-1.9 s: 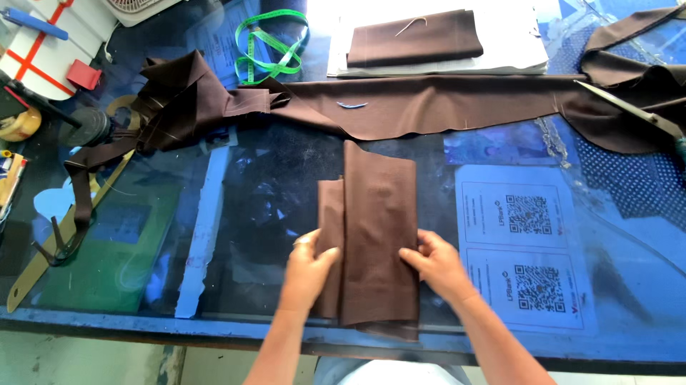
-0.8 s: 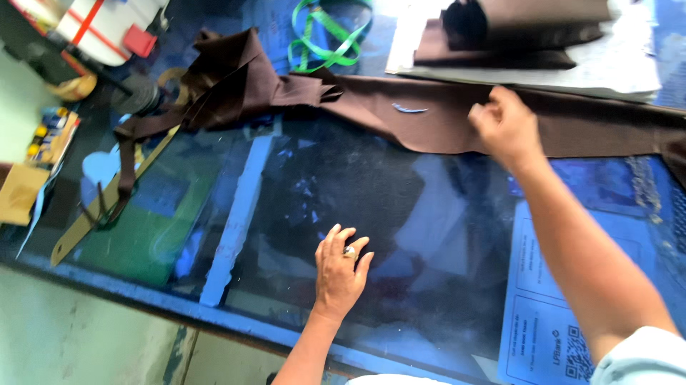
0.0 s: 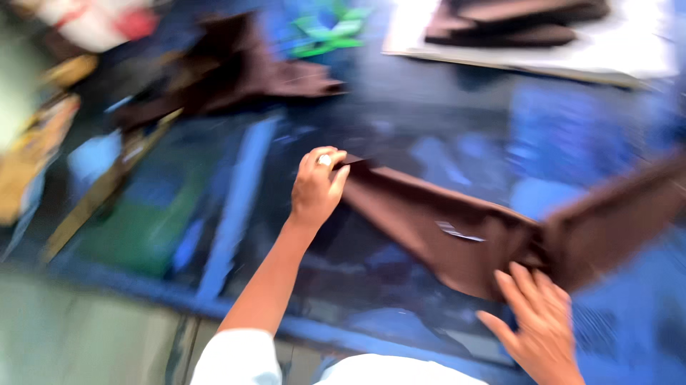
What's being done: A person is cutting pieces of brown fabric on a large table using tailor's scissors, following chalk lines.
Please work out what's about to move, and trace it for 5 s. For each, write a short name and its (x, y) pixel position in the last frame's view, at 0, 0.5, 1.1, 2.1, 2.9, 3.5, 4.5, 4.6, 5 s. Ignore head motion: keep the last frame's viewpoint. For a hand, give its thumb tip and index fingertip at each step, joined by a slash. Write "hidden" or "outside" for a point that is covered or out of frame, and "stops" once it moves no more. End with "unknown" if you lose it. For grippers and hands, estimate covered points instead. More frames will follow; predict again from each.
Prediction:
long brown fabric piece with curved edge: (525, 246) (499, 214) (453, 212) (425, 195) (360, 222) (366, 213) (320, 214) (320, 213) (304, 239)
tailor's scissors with teal handles: outside outside (627, 217) (528, 275) (506, 331) (467, 257) outside outside (511, 358)
left hand: (344, 168)/(344, 156) (533, 280)/(547, 234) (393, 279)/(397, 235) (488, 204)/(482, 180) (426, 239)/(420, 213) (443, 211)/(447, 204) (397, 234)/(398, 205) (398, 224)/(402, 213) (400, 252)/(369, 204)
right hand: (483, 313)/(502, 276) (390, 331)/(407, 265) (655, 221)/outside (559, 339)/(557, 289) (517, 359)/outside (458, 266)/(439, 284) (677, 318)/outside outside/(660, 330) (560, 383)/outside

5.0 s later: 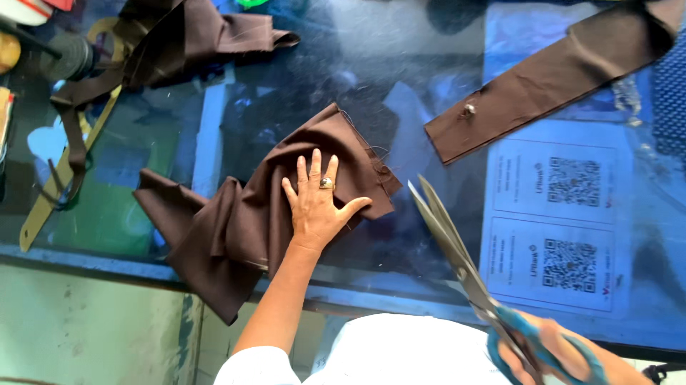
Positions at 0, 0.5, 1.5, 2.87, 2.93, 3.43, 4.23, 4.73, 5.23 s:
long brown fabric piece with curved edge: (279, 203) (279, 212) (274, 199) (274, 199) (274, 199) (274, 199) (359, 205) (366, 170) (348, 194)
tailor's scissors with teal handles: (477, 289) (454, 250) outside (614, 251) stops
wide brown fabric strip: (557, 75) (557, 75) (645, 227) (356, 202) (327, 183) (437, 158) (457, 46) stops
left hand: (370, 203)/(334, 158) (365, 222)/(339, 169) (309, 243)/(325, 211) (376, 237)/(379, 217) (351, 218)/(354, 197) (404, 263)/(412, 246) (260, 258)/(226, 247) (244, 148)/(224, 134) (314, 189)/(291, 153)
right hand: (522, 305)/(472, 338) (485, 276)/(459, 280) (615, 246)/(667, 223) (404, 290)/(395, 297) (419, 259)/(418, 269) (463, 142)/(461, 143) (467, 155)/(468, 165) (513, 225)/(519, 222) (485, 247)/(500, 243)

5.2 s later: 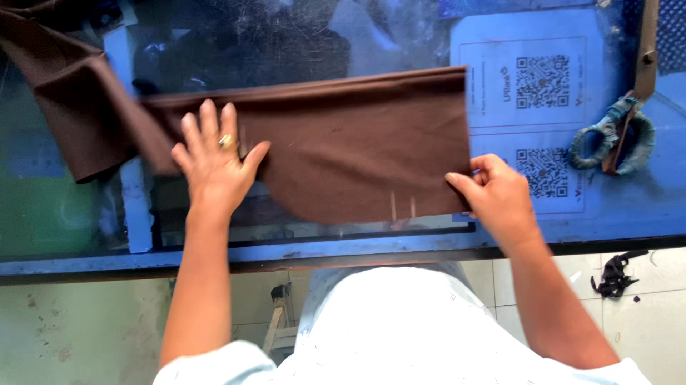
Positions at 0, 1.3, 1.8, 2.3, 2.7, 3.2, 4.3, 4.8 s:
long brown fabric piece with curved edge: (311, 144) (304, 148) (287, 145) (306, 147) (315, 149) (293, 140) (312, 193) (312, 193)
chalk-marked brown trouser panel: outside outside outside outside outside outside (326, 66) (336, 72)
left hand: (265, 142)/(227, 103) (319, 215)/(328, 214) (355, 170)/(341, 126) (366, 166)/(353, 126) (224, 77)/(211, 90) outside (232, 137)/(231, 138) (310, 74)/(326, 41)
right hand: (457, 171)/(471, 165) (447, 204)/(449, 206) (374, 187)/(385, 141) (393, 153)/(413, 104) (418, 135)/(446, 83) (421, 135)/(447, 82) (509, 189)/(502, 176) (512, 200)/(501, 190)

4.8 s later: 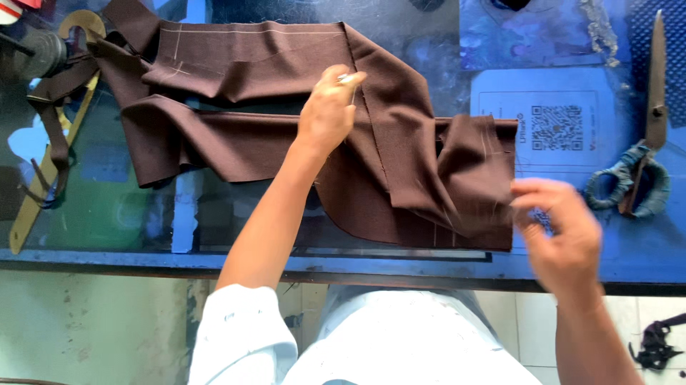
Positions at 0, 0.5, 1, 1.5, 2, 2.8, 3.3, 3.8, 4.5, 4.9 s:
chalk-marked brown trouser panel: (370, 102) (467, 124) (410, 147) (378, 150) (352, 122) (356, 143) (363, 149) (366, 153) (359, 150) (360, 153)
left hand: (347, 104)/(363, 77) (366, 102)/(398, 59) (223, 100)/(227, 73) (227, 57)/(205, 48) (356, 209)/(353, 171) (260, 185)/(268, 190) (257, 197)/(280, 201) (266, 213)/(287, 206) (279, 135)/(279, 123) (291, 98)/(286, 94)
right hand: (527, 219)/(516, 208) outside/(679, 157) outside/(662, 198) (581, 66)/(577, 73) (462, 191)/(478, 154) (485, 217)/(491, 173) (492, 230)/(497, 185) (523, 206)/(536, 183) (485, 143)/(502, 119) (487, 147)/(505, 120)

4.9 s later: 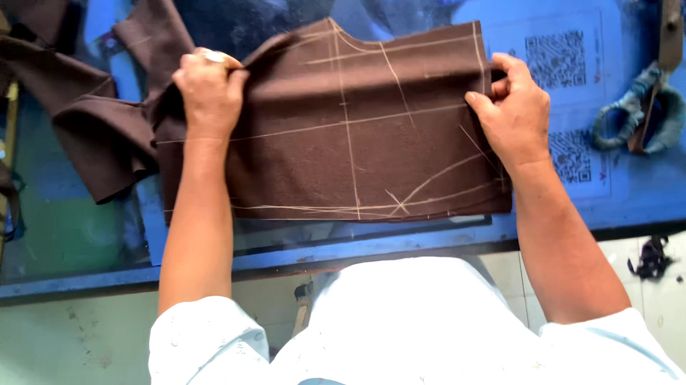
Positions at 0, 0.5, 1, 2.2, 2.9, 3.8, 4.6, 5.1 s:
tailor's scissors with teal handles: (656, 80) (656, 80) (656, 80) (656, 80) (656, 80) (656, 80) (636, 206) (549, 309)
left hand: (243, 71)/(236, 68) (260, 76)/(236, 48) (345, 155)/(336, 107) (319, 200)/(324, 149) (376, 161)/(364, 119) (297, 129)/(259, 90) (489, 218)/(492, 205) (483, 219)/(496, 194)
right hand: (475, 97)/(493, 61) (474, 92)/(494, 53) (472, 91)/(489, 46) (526, 147)/(550, 118) (434, 148)/(467, 102) (408, 129)/(446, 77) (607, 274)/(634, 232) (565, 378)/(548, 359)

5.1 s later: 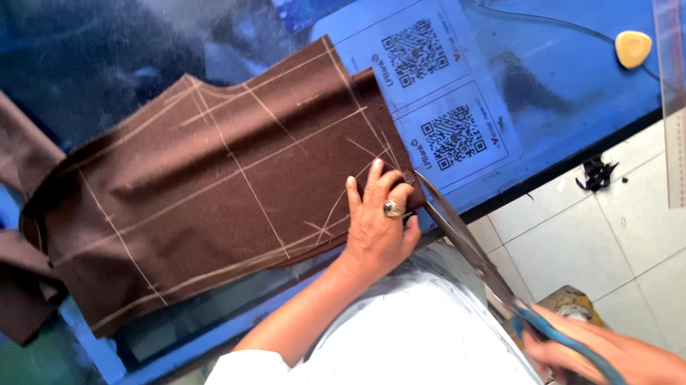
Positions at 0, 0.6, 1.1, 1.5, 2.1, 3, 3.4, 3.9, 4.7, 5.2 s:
tailor's scissors with teal handles: (493, 278) (484, 291) (468, 269) (475, 268) (459, 250) (420, 220) (414, 219) (390, 204) (454, 45) (548, 76)
chalk-marked brown trouser panel: (230, 180) (228, 181) (227, 182) (226, 183) (224, 182) (222, 184) (225, 182) (222, 180) (228, 205) (313, 168)
thin brown fabric offcut: hidden hidden hidden hidden hidden hidden hidden hidden (423, 65) (434, 50)
left hand: (408, 217)/(409, 191) (409, 205)/(415, 206) (407, 206)/(414, 209) (405, 210)/(415, 208) (405, 213)/(414, 209) (402, 220)/(407, 214) (402, 220)/(405, 214) (406, 219)/(400, 215) (398, 209)/(392, 210) (417, 205)/(421, 212)
right hand: (526, 339)/(510, 323) (496, 343)/(482, 325) (478, 322)/(475, 301) (499, 327)/(499, 298) (485, 304)/(478, 291) (446, 270)/(447, 265) (444, 264)/(439, 260) (426, 246)/(434, 251) (496, 69)/(484, 66) (643, 38)/(591, 52)

